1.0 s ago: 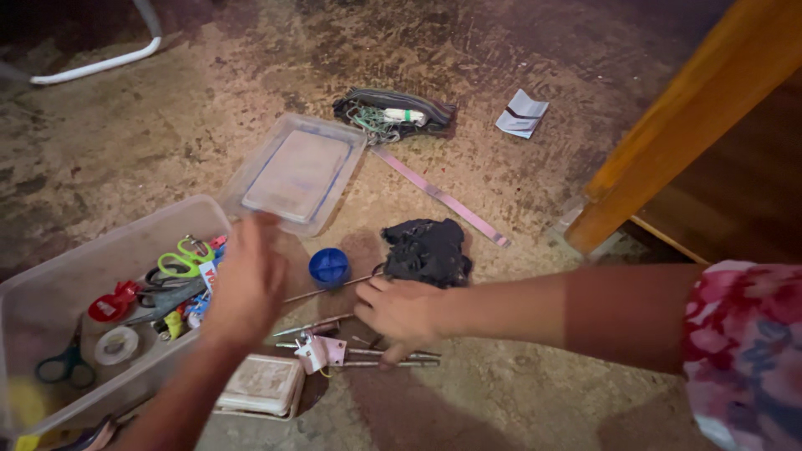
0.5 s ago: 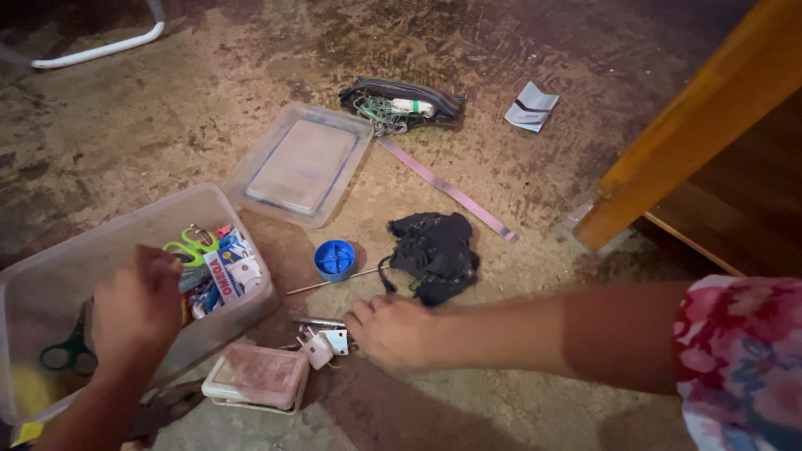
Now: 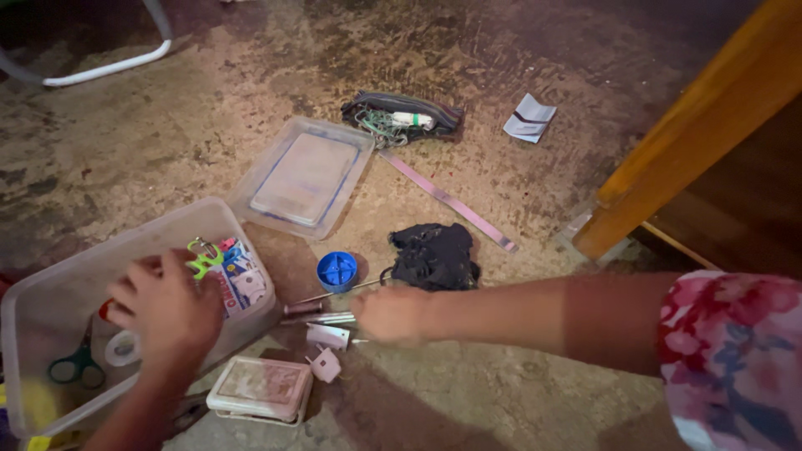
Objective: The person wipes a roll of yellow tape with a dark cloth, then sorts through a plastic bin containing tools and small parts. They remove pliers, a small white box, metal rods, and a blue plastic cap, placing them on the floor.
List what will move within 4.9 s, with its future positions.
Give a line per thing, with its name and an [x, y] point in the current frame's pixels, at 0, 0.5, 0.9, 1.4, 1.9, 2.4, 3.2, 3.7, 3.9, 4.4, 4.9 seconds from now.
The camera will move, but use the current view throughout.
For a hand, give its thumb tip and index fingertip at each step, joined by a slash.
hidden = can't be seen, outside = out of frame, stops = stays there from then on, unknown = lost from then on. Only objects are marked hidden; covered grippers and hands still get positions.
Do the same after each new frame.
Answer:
bundle of metal rods: [336, 317] [393, 287] [371, 281] [309, 272] [285, 216] [260, 265] [174, 313] [162, 323] stops
flat white rectangular part: [327, 336] [327, 336] [327, 336] [327, 336] [327, 336] [327, 336] [327, 336] [327, 336] [336, 325] [354, 305] [271, 297]
thin dark saw blade: hidden [437, 358] [437, 358] [437, 358] [437, 358] [437, 358] [437, 358] [437, 358] [416, 327] [387, 285] [198, 251]
left hand: [214, 281]/[186, 259] [334, 225]/[341, 245] [312, 212]/[331, 220] [236, 197]/[239, 194] [224, 174]/[247, 180] [173, 219]/[173, 226] [119, 272]/[72, 257] [326, 294]/[333, 259] [335, 338]/[341, 292] [337, 306]/[338, 287] [148, 264]/[140, 269]
right hand: [375, 324]/[372, 310] [348, 268]/[378, 299] [350, 281]/[348, 298] [344, 292]/[321, 325] [370, 228]/[328, 257] [318, 282]/[325, 302] [214, 252]/[216, 255] [407, 325]/[411, 303] [421, 334]/[409, 309] [388, 293]/[394, 285] [204, 237]/[204, 246]

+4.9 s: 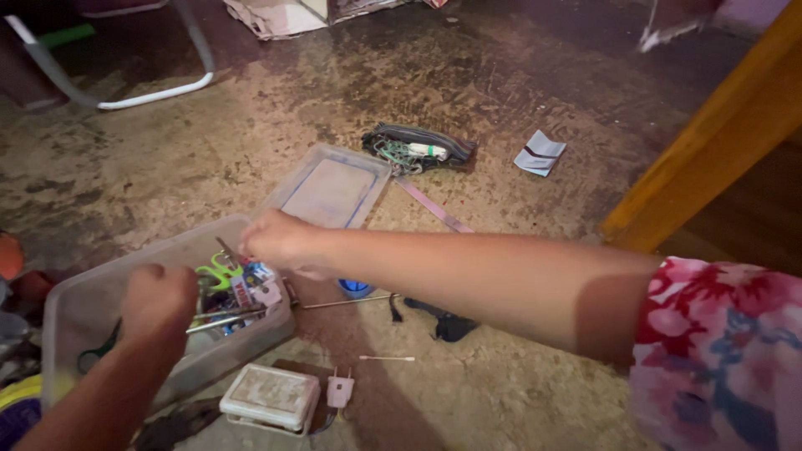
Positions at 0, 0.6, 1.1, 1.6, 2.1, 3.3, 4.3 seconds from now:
flat white rectangular part: [297, 308] [198, 291] [198, 291] [198, 291] [198, 291] hidden hidden
white plug adapter: [340, 391] [349, 383] [336, 315] [266, 315] [205, 315] hidden hidden
thin dark saw blade: [234, 261] [247, 279] stops
blue plastic cap: [356, 286] [356, 286] [354, 272] [359, 306] [362, 330] hidden [165, 317]
thin metal rod: [345, 302] [345, 302] [345, 302] [347, 340] [334, 404] hidden hidden
small white box: [269, 398] [269, 398] [269, 398] [269, 398] [269, 398] [269, 398] [240, 390]
left hand: [183, 272]/[175, 277] [350, 403]/[344, 340] [342, 322]/[340, 282] [226, 321]/[240, 273] [324, 440]/[329, 373] [183, 323]/[213, 289] [260, 399]/[254, 350]
right hand: [236, 250]/[235, 258] [389, 368]/[369, 353] [366, 282]/[368, 278] [389, 342]/[378, 316] [383, 355]/[377, 335] [288, 355]/[282, 358] [304, 409]/[276, 366]

